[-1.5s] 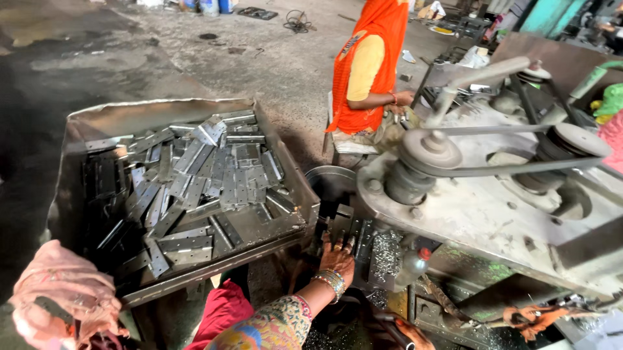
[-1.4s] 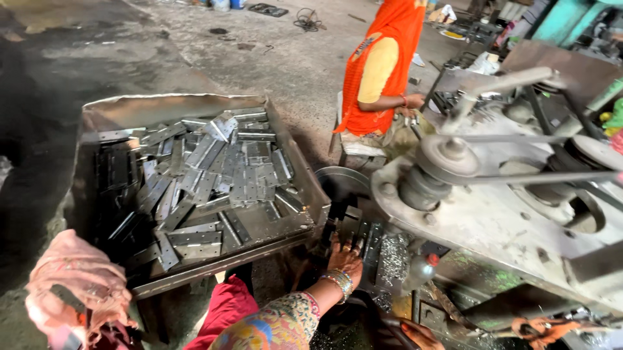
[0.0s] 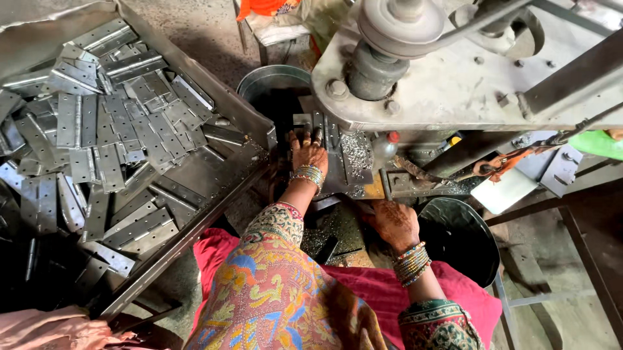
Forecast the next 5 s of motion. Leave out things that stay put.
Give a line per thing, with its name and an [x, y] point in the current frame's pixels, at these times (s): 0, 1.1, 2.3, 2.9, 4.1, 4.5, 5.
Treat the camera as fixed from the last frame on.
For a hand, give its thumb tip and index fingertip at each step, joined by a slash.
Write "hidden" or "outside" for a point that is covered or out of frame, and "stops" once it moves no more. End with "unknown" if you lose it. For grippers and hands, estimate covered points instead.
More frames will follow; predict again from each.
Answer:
bent black machine lever: [354, 206] [346, 205] [354, 205] [358, 204] [367, 209] [361, 215] [362, 211]
steel hinge: [325, 134] [333, 144] stops
steel hinge: hidden hidden [190, 172] [213, 174] [240, 178] [239, 184] [227, 180]
left hand: [322, 153]/[321, 148] [209, 173]/[208, 177] [209, 176]/[200, 179] [209, 188]/[204, 176] [240, 191]/[224, 166] [234, 193]/[229, 179] [227, 182]/[225, 184]
right hand: [364, 217]/[376, 211] [359, 197]/[372, 200] [367, 203]/[375, 205] [374, 203]/[381, 209] [387, 206]/[394, 209] [383, 207]/[391, 206] [386, 210]/[397, 198]

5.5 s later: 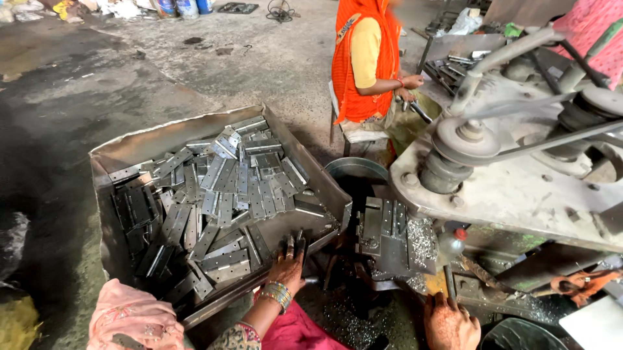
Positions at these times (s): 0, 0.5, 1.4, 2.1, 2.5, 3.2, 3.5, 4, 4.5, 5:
bent black machine lever: [411, 292] [409, 294] [405, 285] [380, 272] [378, 270] [382, 272] [384, 270] [382, 274] [382, 269] [404, 285]
steel hinge: [295, 245] [289, 243] [376, 242] [367, 229] [361, 221] [363, 222] [365, 222] [354, 226] [360, 225] [378, 233]
left hand: [301, 283]/[298, 251] [284, 249]/[288, 240] [384, 259]/[380, 252] [366, 248]/[361, 239] [357, 242]/[351, 231] [359, 239]/[352, 232] [357, 246]/[349, 244] [352, 250]/[346, 236] [358, 243]/[354, 235] [378, 253]/[372, 247]
right hand: [432, 297]/[441, 304] [428, 301]/[437, 306] [420, 300]/[427, 300] [390, 299]/[392, 298] [393, 284]/[391, 292] [399, 285]/[396, 294] [399, 286]/[398, 295] [396, 286]/[398, 298] [397, 286]/[395, 292] [420, 296]/[420, 306]

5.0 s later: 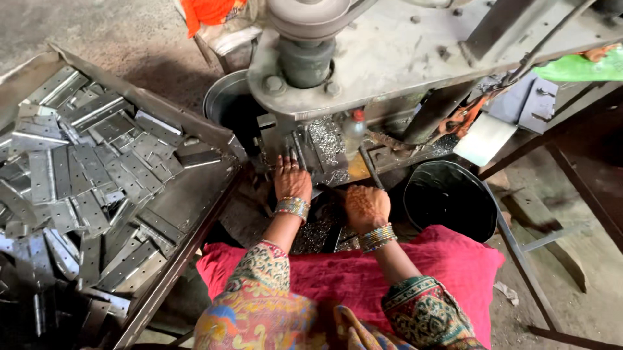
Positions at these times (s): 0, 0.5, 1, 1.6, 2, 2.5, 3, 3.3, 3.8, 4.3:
bent black machine lever: [336, 194] [346, 214] [341, 210] [339, 201] [346, 201] [345, 194] [343, 207] [338, 204] [338, 202] [340, 210]
steel hinge: [296, 154] [296, 152] [290, 139] [284, 139] [305, 176] [298, 163] [299, 158] [298, 160] [294, 153] [292, 153]
left hand: [303, 173]/[296, 170] [305, 169]/[300, 161] [297, 158]/[292, 159] [296, 156]/[293, 149] [314, 186]/[315, 174] [304, 185]/[304, 177] [308, 174]/[304, 163] [308, 177]/[303, 166] [303, 179]/[301, 172] [304, 173]/[301, 172]
right hand: [352, 198]/[356, 206] [353, 226]/[363, 223] [351, 216]/[357, 222] [348, 209]/[357, 202] [349, 184]/[362, 186] [351, 182]/[361, 185] [347, 205]/[367, 216] [346, 203]/[364, 219] [347, 204]/[363, 209] [348, 218]/[365, 214]

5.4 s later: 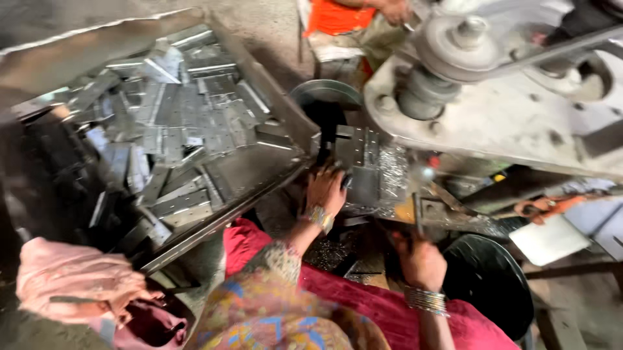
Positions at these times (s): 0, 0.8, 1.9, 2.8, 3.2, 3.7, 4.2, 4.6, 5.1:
bent black machine lever: [382, 227] [390, 229] [404, 237] [400, 237] [397, 235] [396, 234] [394, 233] stops
steel hinge: [274, 140] [265, 171] [364, 248] [373, 194] [374, 190] [374, 183] [370, 178] stops
left hand: [342, 185]/[340, 167] [265, 169]/[268, 163] [359, 276]/[362, 239] [371, 215]/[368, 210] [371, 215]/[366, 214] [371, 204]/[365, 199] stops
right hand: [395, 237]/[408, 237] [404, 224]/[419, 229] [375, 250]/[373, 237] [405, 246]/[419, 245] [401, 246]/[417, 244] [399, 245]/[415, 245] [399, 245]/[415, 244] [397, 245]/[415, 247] [396, 242]/[411, 243]

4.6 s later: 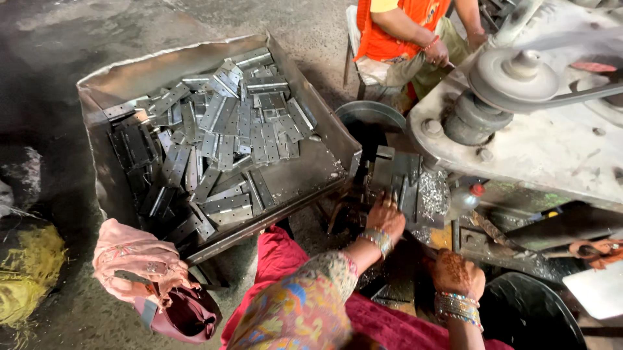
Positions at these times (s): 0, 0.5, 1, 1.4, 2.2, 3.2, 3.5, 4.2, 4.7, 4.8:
steel hinge: [403, 194] [400, 192] [397, 194] [397, 180] [394, 178] [396, 209] [407, 216] [399, 210] [399, 204] [398, 202]
left hand: [398, 217]/[392, 213] [396, 217]/[391, 211] [393, 213]/[389, 207] [393, 209]/[387, 204] [391, 200]/[387, 197] [390, 222]/[390, 210] [406, 224]/[410, 216] [400, 233]/[394, 228] [399, 226]/[391, 220] [397, 228]/[388, 224]
right hand: [423, 260]/[441, 265] [421, 257]/[437, 260] [418, 257]/[437, 263] [412, 267]/[424, 270] [409, 271]/[424, 279] [429, 243]/[441, 243] [445, 241]/[457, 241] [448, 244]/[458, 245] [447, 240]/[454, 246] [445, 237]/[453, 244]

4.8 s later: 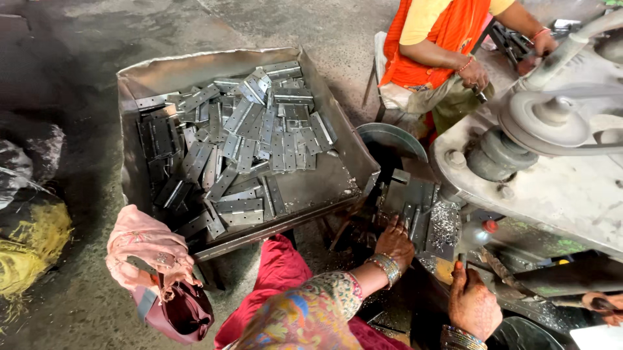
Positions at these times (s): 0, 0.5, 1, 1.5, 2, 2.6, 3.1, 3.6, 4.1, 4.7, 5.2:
bent black machine lever: [432, 279] [425, 265] [411, 284] [414, 282] [419, 277] [414, 276] [414, 286] [421, 272] [428, 280] [425, 274] [429, 278]
steel hinge: [415, 224] [410, 215] [408, 212] [409, 206] [414, 187] [412, 177] [419, 181] [417, 198] stops
steel hinge: [322, 131] [322, 131] [322, 131] [322, 131] [322, 131] [322, 131] [322, 131] [322, 131] [322, 131] [331, 165] [337, 172]
steel hinge: hidden hidden hidden [306, 147] [306, 147] [306, 147] [306, 147] [306, 147] [310, 152] [320, 176] [326, 179]
left hand: [410, 249]/[401, 245] [400, 236]/[393, 234] [400, 232]/[396, 227] [404, 224]/[402, 219] [410, 206]/[404, 202] [408, 198]/[401, 195] [408, 209]/[406, 203] [337, 194]/[329, 182] [316, 168]/[309, 157] [306, 183]/[301, 176] [308, 181]/[306, 167]
right hand: [459, 265]/[465, 274] [427, 268]/[446, 280] [409, 297]/[424, 306] [414, 293]/[430, 306] [418, 292]/[433, 306] [413, 290]/[429, 305] [413, 302]/[425, 312] [440, 277]/[450, 279] [453, 284]/[461, 291] stops

